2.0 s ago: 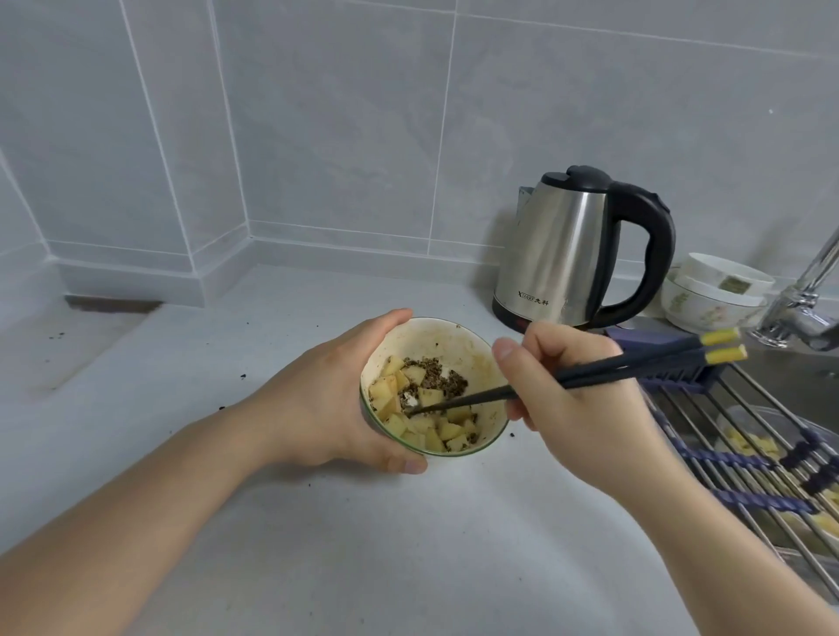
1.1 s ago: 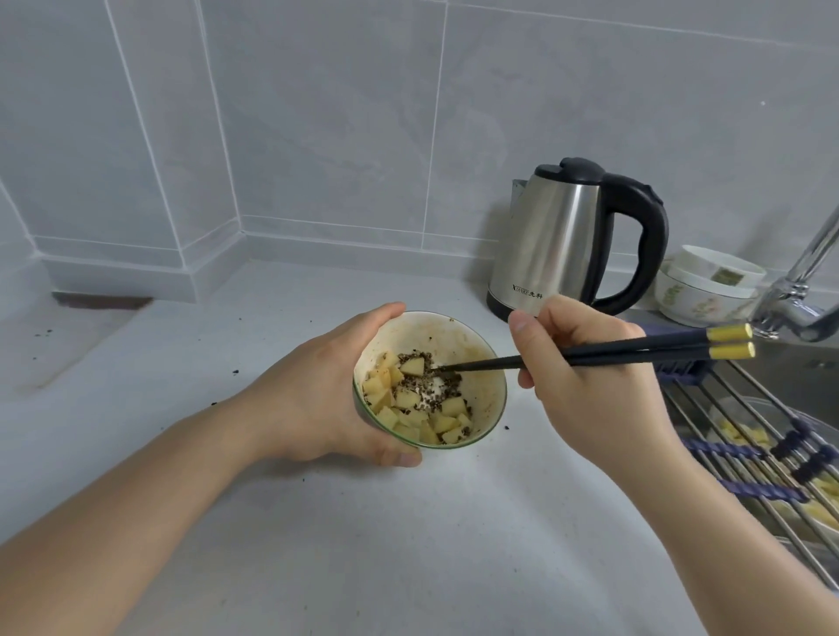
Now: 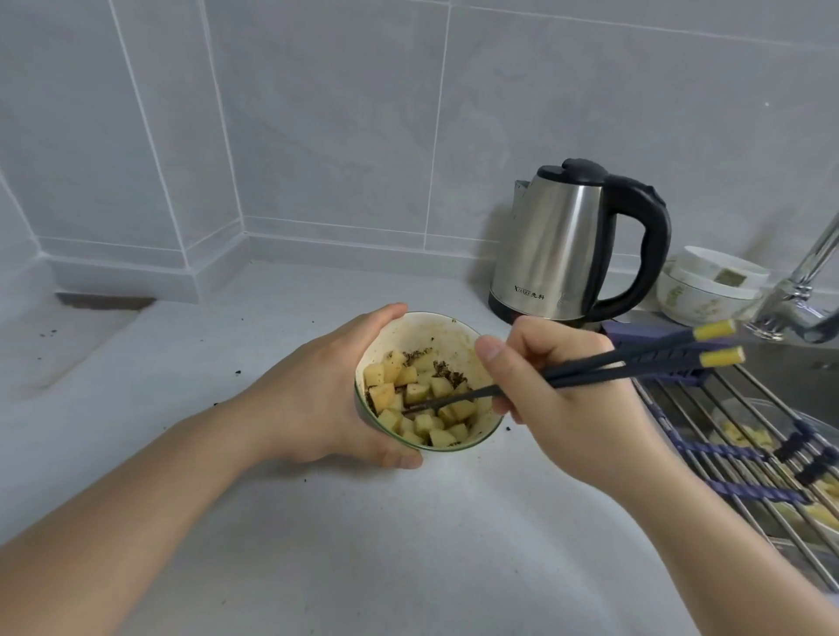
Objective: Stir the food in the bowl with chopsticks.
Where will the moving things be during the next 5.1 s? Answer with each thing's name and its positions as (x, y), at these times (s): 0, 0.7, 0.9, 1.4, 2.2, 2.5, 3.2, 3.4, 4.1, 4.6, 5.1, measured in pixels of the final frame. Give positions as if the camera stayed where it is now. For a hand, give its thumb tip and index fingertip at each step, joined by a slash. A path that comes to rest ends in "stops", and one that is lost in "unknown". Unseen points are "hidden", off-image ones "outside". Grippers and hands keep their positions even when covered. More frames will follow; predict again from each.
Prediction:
pair of dark chopsticks with yellow ends: (579, 374) (658, 331) (578, 364) (609, 349) (592, 365) (574, 374) (631, 340) (633, 340) (582, 367) (580, 370) (591, 365)
right hand: (487, 335)/(511, 389) (579, 289)/(588, 357) (490, 336)/(520, 395) (520, 315)/(544, 377) (500, 313)/(521, 370) (483, 336)/(507, 393) (546, 293)/(548, 355) (555, 299)/(570, 371) (497, 325)/(515, 382) (493, 328)/(513, 382) (508, 314)/(524, 358)

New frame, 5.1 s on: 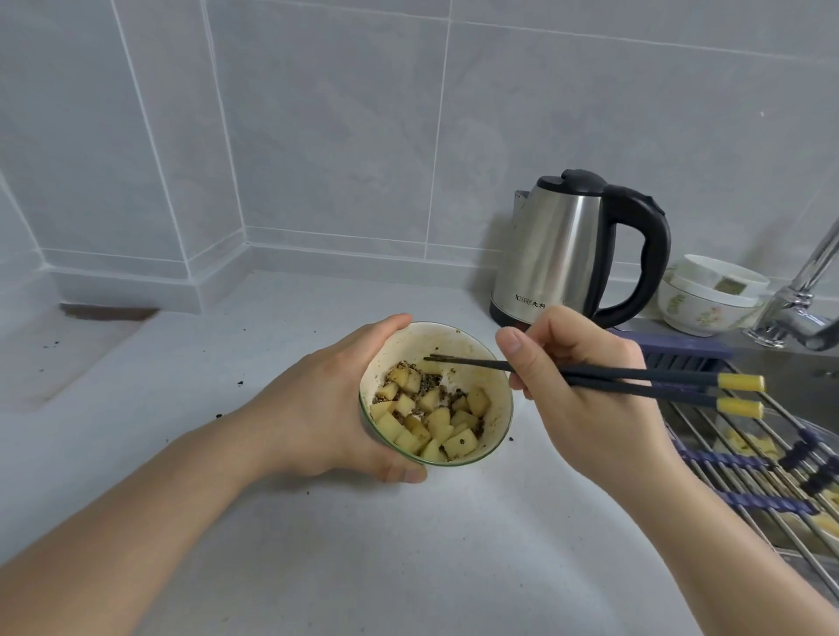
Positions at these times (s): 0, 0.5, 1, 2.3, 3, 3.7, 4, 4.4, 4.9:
pair of dark chopsticks with yellow ends: (594, 376) (575, 387) (656, 336) (613, 353) (604, 357) (598, 368) (601, 381) (610, 362) (626, 355)
right hand: (510, 325)/(527, 369) (492, 337)/(510, 382) (591, 298)/(593, 369) (545, 315)/(543, 374) (527, 330)/(537, 396) (519, 331)/(521, 393) (507, 326)/(514, 394) (525, 329)/(534, 388) (561, 318)/(563, 388)

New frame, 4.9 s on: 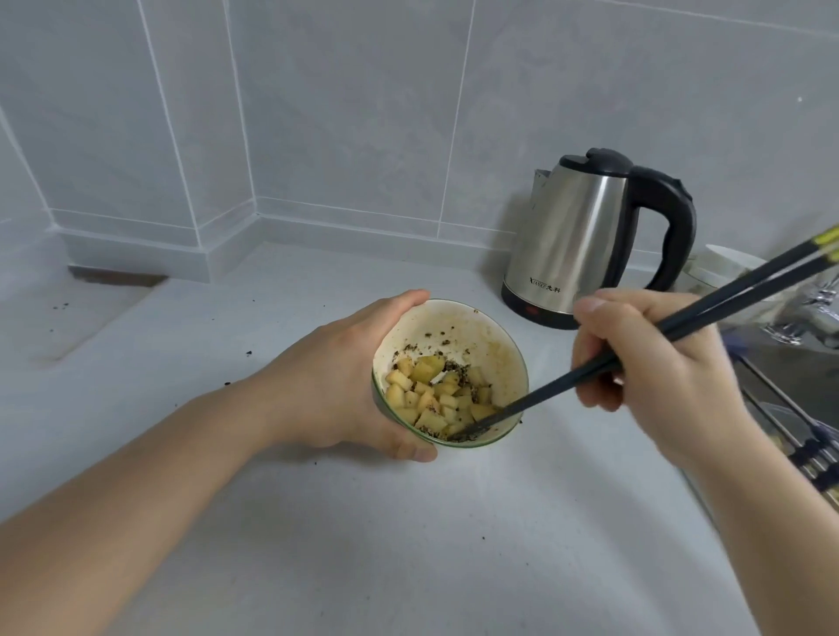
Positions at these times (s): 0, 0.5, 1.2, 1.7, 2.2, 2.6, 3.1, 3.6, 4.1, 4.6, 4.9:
pair of dark chopsticks with yellow ends: (652, 338) (672, 325) (661, 330) (687, 321) (667, 331) (691, 317) (671, 325) (652, 333) (643, 343) (600, 361) (667, 330)
right hand: (584, 298)/(583, 369) (592, 286)/(586, 354) (580, 289)/(576, 354) (613, 275)/(615, 357) (587, 279)/(577, 347) (619, 268)/(607, 346) (587, 279)/(577, 352) (578, 279)/(567, 346) (563, 285)/(552, 352) (522, 313)/(524, 378) (593, 285)/(591, 367)

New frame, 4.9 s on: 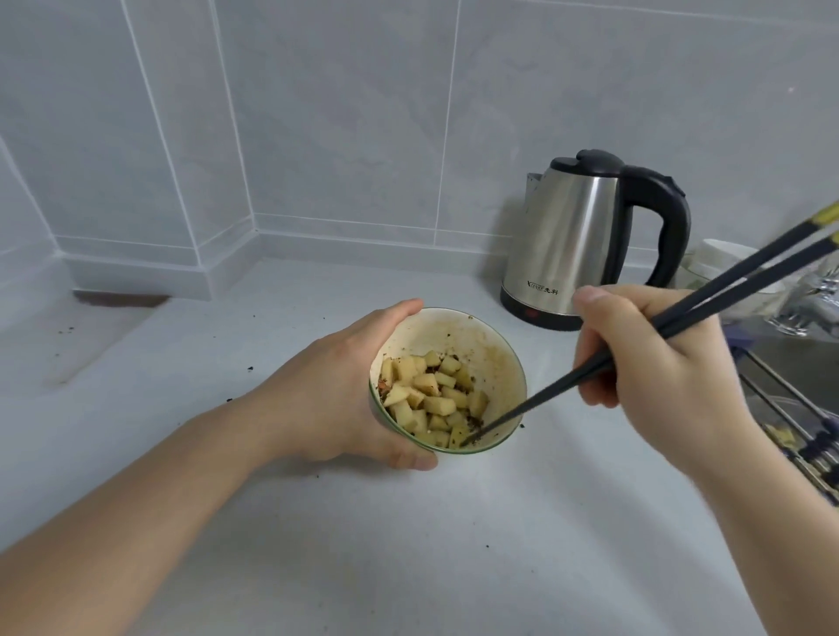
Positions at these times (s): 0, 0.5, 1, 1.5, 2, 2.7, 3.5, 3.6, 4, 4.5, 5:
pair of dark chopsticks with yellow ends: (659, 329) (643, 346) (609, 359) (639, 343) (633, 342) (661, 335) (600, 370) (616, 360) (594, 378) (649, 341) (608, 367)
right hand: (584, 287)/(585, 369) (551, 294)/(553, 356) (523, 306)/(530, 368) (546, 292)/(545, 353) (542, 298)/(543, 364) (546, 323)/(588, 363) (499, 340)/(532, 387) (516, 327)/(543, 378) (494, 338)/(523, 386) (553, 302)/(570, 359) (492, 336)/(520, 384)

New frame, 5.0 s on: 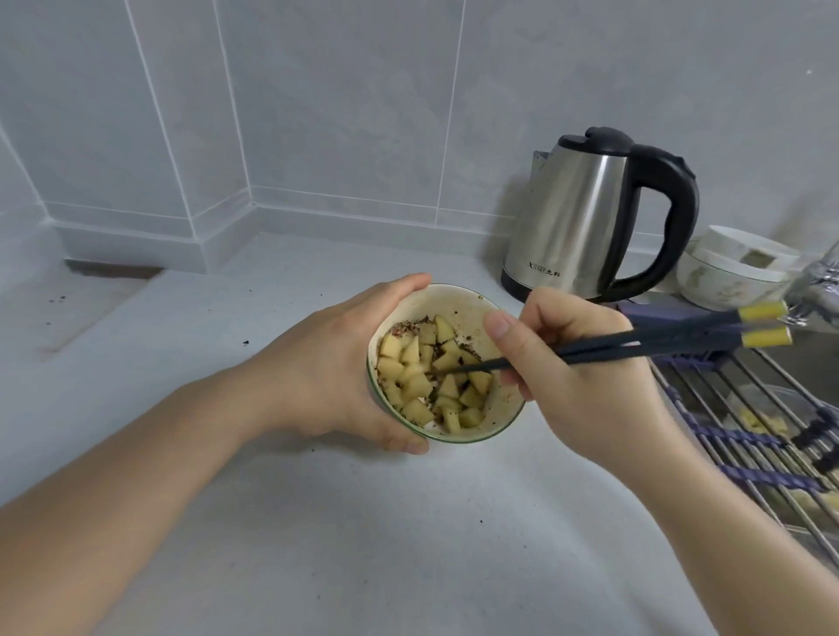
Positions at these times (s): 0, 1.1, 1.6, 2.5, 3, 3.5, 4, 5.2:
pair of dark chopsticks with yellow ends: (611, 346) (643, 327) (605, 354) (624, 343) (594, 348) (623, 359) (619, 346) (601, 325)
right hand: (493, 313)/(520, 362) (549, 292)/(566, 353) (490, 304)/(514, 361) (509, 293)/(536, 349) (493, 306)/(516, 356) (496, 309)/(519, 344) (501, 328)/(532, 370) (520, 279)/(535, 342)

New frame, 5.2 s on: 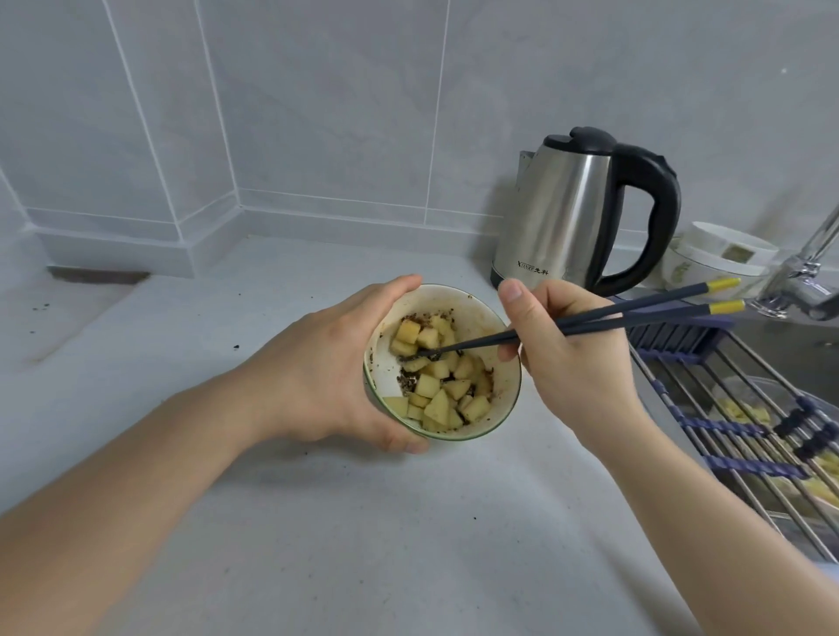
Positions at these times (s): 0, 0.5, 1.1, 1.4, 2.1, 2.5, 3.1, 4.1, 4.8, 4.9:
pair of dark chopsticks with yellow ends: (587, 323) (626, 308) (569, 341) (560, 326) (648, 297) (567, 334) (591, 325) (576, 340) (576, 348) (569, 350)
left hand: (420, 467)/(433, 276) (417, 455)/(424, 274) (413, 452)/(419, 271) (413, 455)/(422, 272) (412, 453)/(420, 271) (415, 454)/(423, 273) (412, 445)/(415, 276) (417, 457)/(425, 278) stops
right hand: (508, 278)/(524, 341) (546, 282)/(568, 340) (483, 314)/(505, 365) (487, 283)/(504, 339) (579, 259)/(588, 315) (478, 301)/(499, 353) (499, 292)/(519, 346) (482, 308)/(508, 366) (478, 317)/(506, 371) (474, 313)/(503, 362)

